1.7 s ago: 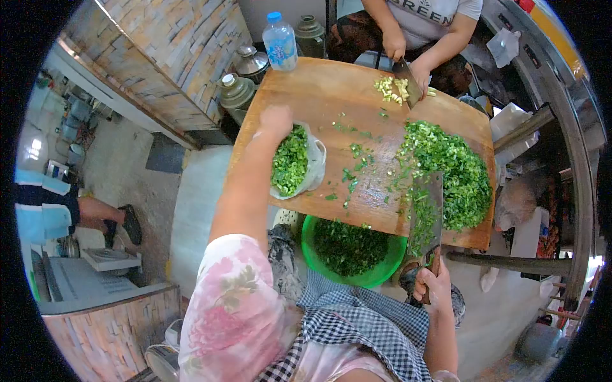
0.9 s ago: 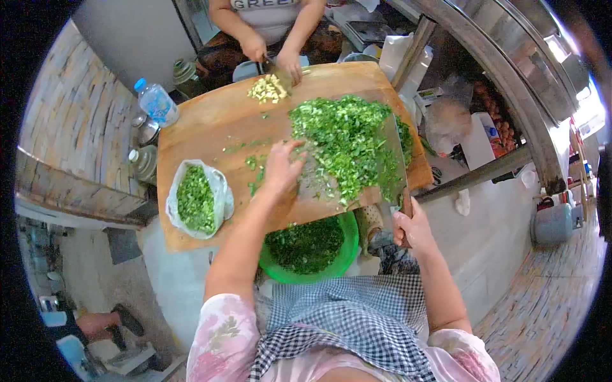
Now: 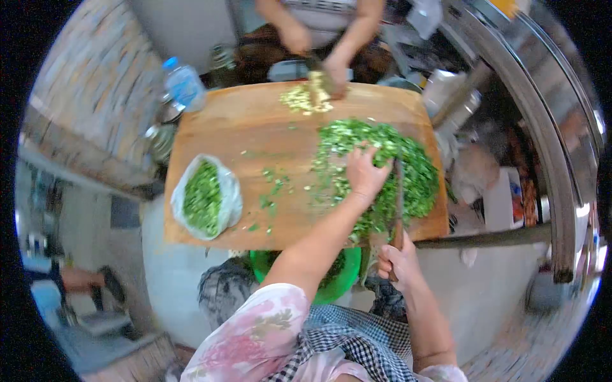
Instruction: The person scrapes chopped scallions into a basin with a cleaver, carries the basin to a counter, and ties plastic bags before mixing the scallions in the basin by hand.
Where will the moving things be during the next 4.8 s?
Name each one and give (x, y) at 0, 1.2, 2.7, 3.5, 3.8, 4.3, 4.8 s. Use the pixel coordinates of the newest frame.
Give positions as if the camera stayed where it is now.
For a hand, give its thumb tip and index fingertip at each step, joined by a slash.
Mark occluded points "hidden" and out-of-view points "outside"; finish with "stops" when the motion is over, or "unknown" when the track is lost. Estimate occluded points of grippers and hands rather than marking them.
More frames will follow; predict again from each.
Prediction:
cleaver with wooden handle: (398, 199) (207, 211) (416, 196) (346, 230) (332, 255) (398, 227) (427, 146)
pile of chopped scallions: (381, 174) (301, 202) (380, 178) (336, 220) (333, 205) (369, 164) (375, 145)
left hand: (389, 162)/(376, 149) (199, 201)/(191, 186) (383, 181)/(371, 158) (325, 216)/(317, 198) (305, 250)/(300, 230) (278, 215)/(267, 203) (336, 134)/(329, 122)
right hand: (383, 246)/(389, 230) (224, 261)/(228, 245) (402, 240)/(410, 227) (342, 286)/(348, 265) (338, 309)/(343, 290) (396, 279)/(407, 260) (429, 187)/(433, 171)

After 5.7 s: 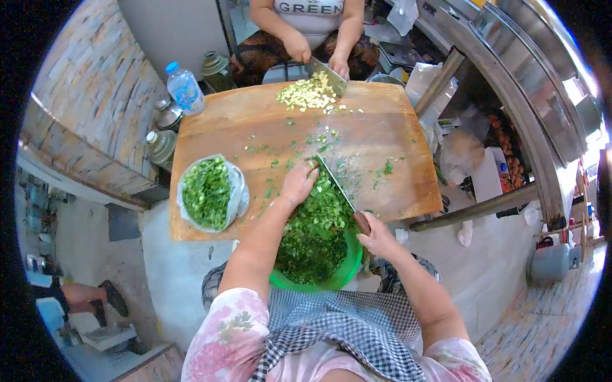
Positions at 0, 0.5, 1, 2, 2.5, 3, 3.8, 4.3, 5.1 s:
cleaver with wooden handle: (338, 186) (403, 178) (382, 132) (373, 170) (347, 164) (334, 170) (324, 238) (404, 191) (337, 141)
pile of chopped scallions: (321, 202) (314, 203) (314, 203) (313, 196) (314, 197) (320, 209) (316, 250) (307, 258) (307, 258)
left hand: (316, 172)/(314, 166) (284, 185)/(276, 170) (257, 136)/(239, 132) (278, 180)/(278, 171) (284, 167)/(276, 154) (299, 168)/(300, 160) (297, 232)/(290, 230) (307, 269)/(307, 258) (293, 261)/(293, 252)
right hand: (359, 235)/(360, 214) (404, 224)/(411, 205) (395, 167)/(396, 152) (388, 210)/(388, 190) (370, 212)/(372, 190) (374, 202)/(364, 188) (367, 266)/(358, 250) (413, 232)/(417, 216) (362, 175)/(360, 159)

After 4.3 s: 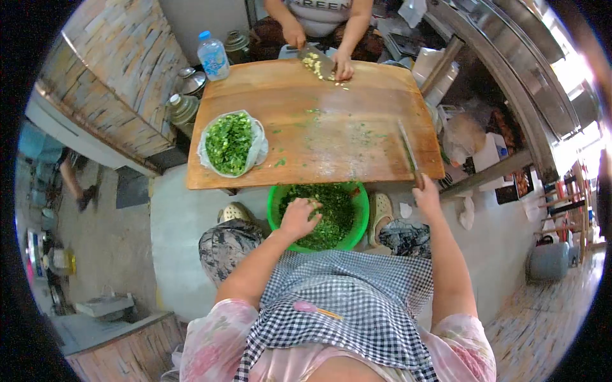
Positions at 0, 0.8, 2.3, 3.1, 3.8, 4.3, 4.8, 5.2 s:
cleaver with wooden handle: (409, 151) (351, 103) (300, 144) (380, 144) (356, 177) (299, 175) (303, 207) (311, 181)
left hand: (319, 216)/(319, 206) (305, 210)/(305, 202) (314, 218)/(314, 213) (315, 237)/(316, 230) (312, 242)/(313, 236) stops
right hand: (418, 190)/(421, 175) (372, 133)/(370, 119) (348, 156)/(336, 144) (398, 176)/(400, 159) (388, 218)/(387, 199) (347, 199)/(338, 183) (350, 210)/(346, 203) (347, 174)/(342, 165)

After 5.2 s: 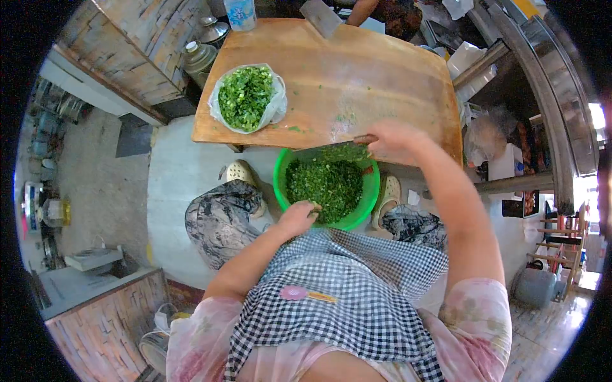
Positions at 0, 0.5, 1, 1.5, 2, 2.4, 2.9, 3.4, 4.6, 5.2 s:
cleaver with wooden handle: (330, 151) (322, 169) (334, 159) (382, 121) (392, 152) (404, 178) (394, 205) (355, 201) (414, 112) (408, 108)
left hand: (316, 215)/(318, 210) (313, 221)/(313, 216) (318, 213)/(318, 206) (319, 206)/(321, 200) (386, 229)/(393, 187) (359, 204)/(350, 165) (333, 167)/(324, 143) (382, 243)/(392, 211) (308, 164)/(309, 147) (213, 97)/(214, 99)
right hand: (370, 150)/(366, 139) (387, 164)/(376, 154) (368, 142)/(367, 139) (440, 154)/(437, 139) (399, 220)/(398, 217) (414, 239)/(411, 235) (402, 272)/(406, 265) (392, 261)/(394, 247) (417, 155)/(426, 143) (286, 92)/(288, 93)

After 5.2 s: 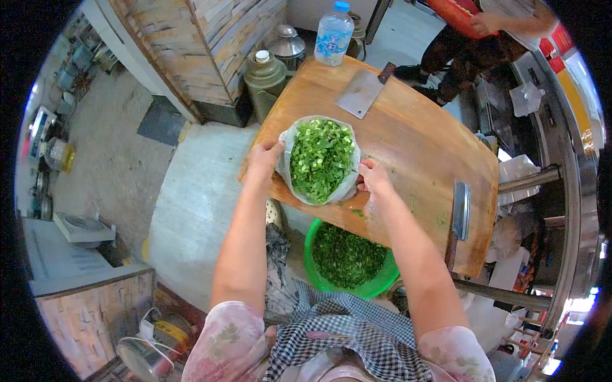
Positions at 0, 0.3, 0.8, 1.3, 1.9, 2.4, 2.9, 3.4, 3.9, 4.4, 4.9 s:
green plastic basin: (351, 256) (351, 256) (351, 256) (351, 256) (348, 258) (350, 258) (347, 250) (344, 252) (346, 256) (359, 256) (351, 272)
plastic bag of chopped scallions: (319, 159) (323, 160) (354, 203) (491, 270) (516, 283) (475, 332) (469, 332) (489, 300) (482, 331) (479, 352) (455, 309)
pile of chopped scallions: (348, 255) (348, 255) (348, 255) (348, 255) (349, 257) (348, 255) (346, 251) (343, 251) (344, 255) (356, 259) (351, 271)
left hand: (281, 144)/(280, 142) (274, 127)/(272, 136) (261, 80)/(270, 62) (472, 227)/(473, 198) (314, 243)/(303, 239) (320, 260)/(312, 258) (317, 252)/(306, 250) (300, 257)/(295, 250) (308, 256)/(297, 253) (331, 271)/(326, 267) (316, 282)/(313, 279)
right hand: (358, 164)/(358, 163) (392, 156)/(391, 158) (462, 150)/(459, 131) (564, 238)/(559, 219) (565, 313)/(567, 299) (533, 352)/(535, 340) (525, 347)/(533, 335) (545, 339)/(546, 326) (536, 350)/(537, 339) (525, 378)/(530, 366) (526, 327)/(522, 318)

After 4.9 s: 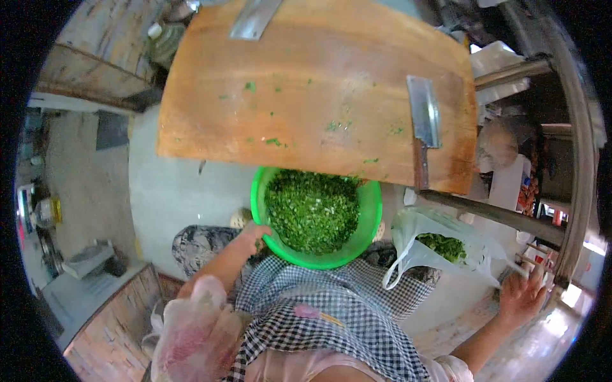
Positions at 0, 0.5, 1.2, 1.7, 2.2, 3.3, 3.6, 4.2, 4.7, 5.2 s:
green plastic basin: (316, 212) (308, 201) (275, 209) (188, 291) (196, 210) (135, 72) (121, 76) (89, 130) (74, 152) (61, 160)
plastic bag of chopped scallions: (440, 248) (420, 202) (470, 155) (501, 374) hidden (183, 24) (148, 34) (104, 76) (87, 98) (81, 120)
pile of chopped scallions: (312, 211) (301, 197) (275, 213) (193, 299) (204, 220) (135, 74) (122, 77) (90, 128) (74, 151) (61, 160)
left hand: (271, 234)/(269, 231) (258, 228)/(258, 222) (232, 274)/(232, 262) (184, 365)/(187, 361) (130, 327)/(130, 331) (121, 101)/(124, 103) (117, 94)/(118, 96) (87, 129)/(87, 130) (73, 152)/(73, 153) (61, 159)/(62, 160)
right hand: (542, 281)/(536, 266) (525, 222)/(511, 224) (552, 156)/(543, 160) unknown

